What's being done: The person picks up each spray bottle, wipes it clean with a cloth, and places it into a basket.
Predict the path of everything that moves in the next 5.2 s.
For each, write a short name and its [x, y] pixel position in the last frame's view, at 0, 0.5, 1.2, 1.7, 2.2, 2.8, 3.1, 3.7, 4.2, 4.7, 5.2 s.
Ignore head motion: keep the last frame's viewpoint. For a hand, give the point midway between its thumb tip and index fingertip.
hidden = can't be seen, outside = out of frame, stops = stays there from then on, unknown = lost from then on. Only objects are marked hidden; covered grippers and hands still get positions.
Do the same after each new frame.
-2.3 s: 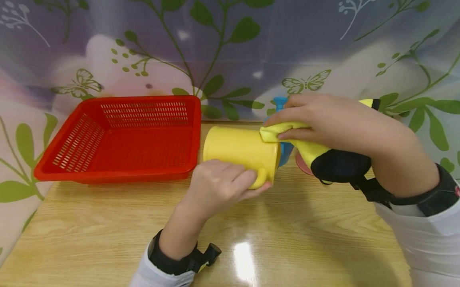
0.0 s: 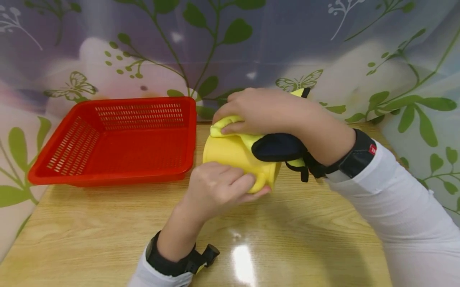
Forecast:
yellow cloth with black trim: [264, 142] [293, 146] [319, 150] [313, 146] [285, 139] [261, 136] [266, 136] [300, 143] [322, 147] [327, 147] [313, 145]
left hand: [253, 185] [249, 183] [249, 182] [252, 184] [257, 190] [260, 193] [259, 194] [254, 187] [252, 185] [252, 186] [258, 192]
right hand: [221, 133] [244, 133] [266, 132] [257, 131] [236, 131] [215, 128] [220, 128] [245, 129] [264, 131] [270, 132] [258, 132]

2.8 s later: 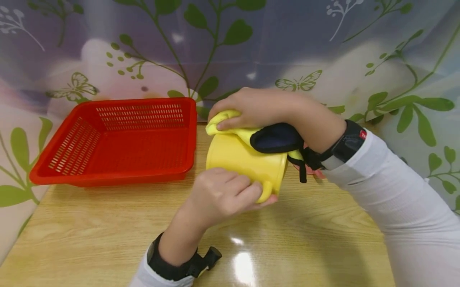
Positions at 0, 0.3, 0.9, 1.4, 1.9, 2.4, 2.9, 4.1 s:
yellow cloth with black trim: [260, 136] [265, 136] [299, 143] [320, 146] [326, 146] [312, 144] [282, 138] [311, 144]
left hand: [260, 192] [259, 192] [254, 186] [251, 184] [252, 184] [257, 190] [265, 195] [255, 189]
right hand: [215, 128] [220, 128] [245, 129] [263, 131] [269, 132] [258, 132] [234, 128] [256, 132]

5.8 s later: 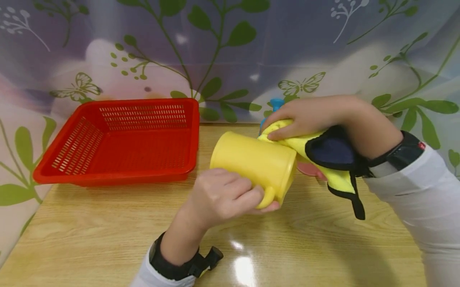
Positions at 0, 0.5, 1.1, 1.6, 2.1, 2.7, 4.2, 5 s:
yellow watering can: [254, 163] [257, 168] [257, 169] [250, 162] [242, 157] [240, 158] [253, 168] [235, 155]
yellow cloth with black trim: [318, 151] [295, 145] [289, 142] [310, 148] [318, 157] [324, 160] [309, 160] [324, 160]
left hand: [264, 195] [268, 199] [268, 200] [259, 194] [253, 188] [250, 186] [263, 198] [242, 177]
right hand: [263, 137] [244, 133] [238, 132] [255, 136] [265, 139] [276, 143] [255, 142] [302, 123]

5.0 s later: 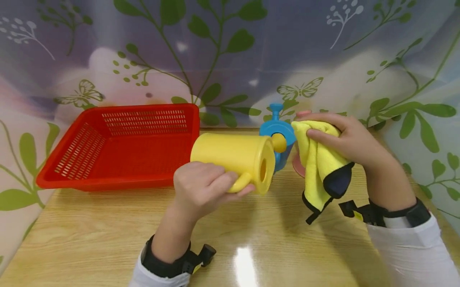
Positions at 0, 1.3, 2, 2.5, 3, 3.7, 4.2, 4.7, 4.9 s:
yellow watering can: [234, 159] [133, 135] [122, 134] [113, 139] [109, 143] stops
yellow cloth with black trim: [322, 163] [338, 187] [344, 187] [341, 187] [340, 188] [341, 189] stops
left hand: [240, 181] [79, 149] [96, 134] [107, 138] [109, 149] [107, 163] [95, 168] stops
right hand: [300, 127] [328, 150] [332, 152] [330, 152] stops

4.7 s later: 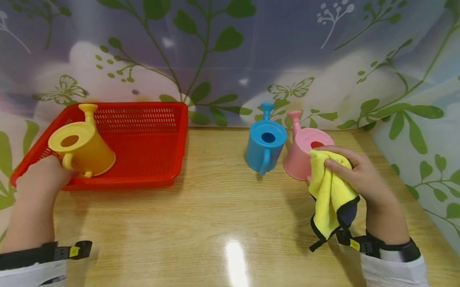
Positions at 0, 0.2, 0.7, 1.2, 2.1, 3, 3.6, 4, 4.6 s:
yellow cloth with black trim: [333, 194] [333, 193] [333, 192] [333, 192] [333, 193] [332, 192] [330, 194] [324, 195] [319, 196]
blue watering can: [266, 144] [266, 144] [266, 144] [266, 144] [266, 144] [266, 144] [263, 146] [257, 151] [242, 147]
left hand: [79, 168] [76, 169] [61, 146] [117, 130] [240, 159] [266, 164] [262, 158] [255, 155] [228, 142]

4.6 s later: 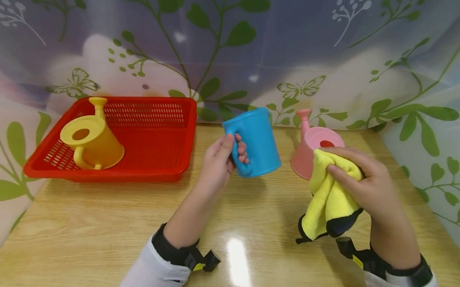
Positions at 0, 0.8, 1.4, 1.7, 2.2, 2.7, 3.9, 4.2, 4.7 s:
yellow cloth with black trim: [329, 195] [316, 193] [314, 168] [318, 173] [315, 172] [306, 162] [302, 149] [300, 155] [300, 168]
blue watering can: [254, 143] [256, 150] [250, 150] [250, 150] [251, 152] [253, 158] [258, 162] [257, 160] [253, 154]
left hand: [238, 139] [224, 137] [225, 136] [226, 136] [232, 139] [237, 142] [239, 146] [235, 144] [230, 142]
right hand: [322, 160] [308, 163] [267, 167] [260, 178] [258, 176] [258, 156] [263, 134] [262, 144] [262, 164]

